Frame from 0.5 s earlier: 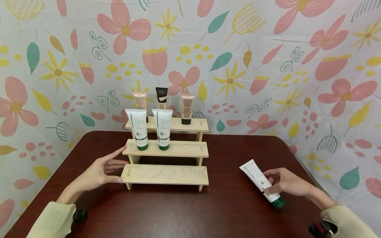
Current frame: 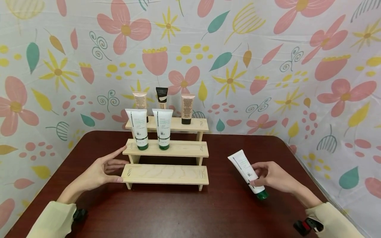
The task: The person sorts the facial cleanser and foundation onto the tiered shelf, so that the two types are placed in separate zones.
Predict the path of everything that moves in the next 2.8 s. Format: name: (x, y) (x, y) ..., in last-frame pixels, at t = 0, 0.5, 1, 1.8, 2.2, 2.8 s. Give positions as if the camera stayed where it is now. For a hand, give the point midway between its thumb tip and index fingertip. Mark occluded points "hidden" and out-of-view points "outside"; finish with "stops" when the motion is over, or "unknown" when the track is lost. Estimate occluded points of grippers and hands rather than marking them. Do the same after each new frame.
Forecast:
white facial cleanser tube with green cap: (248, 175) (238, 166) (229, 155) (206, 137) (198, 130) (189, 128)
right hand: (255, 176) (245, 168) (235, 158) (213, 140) (204, 135) (194, 133)

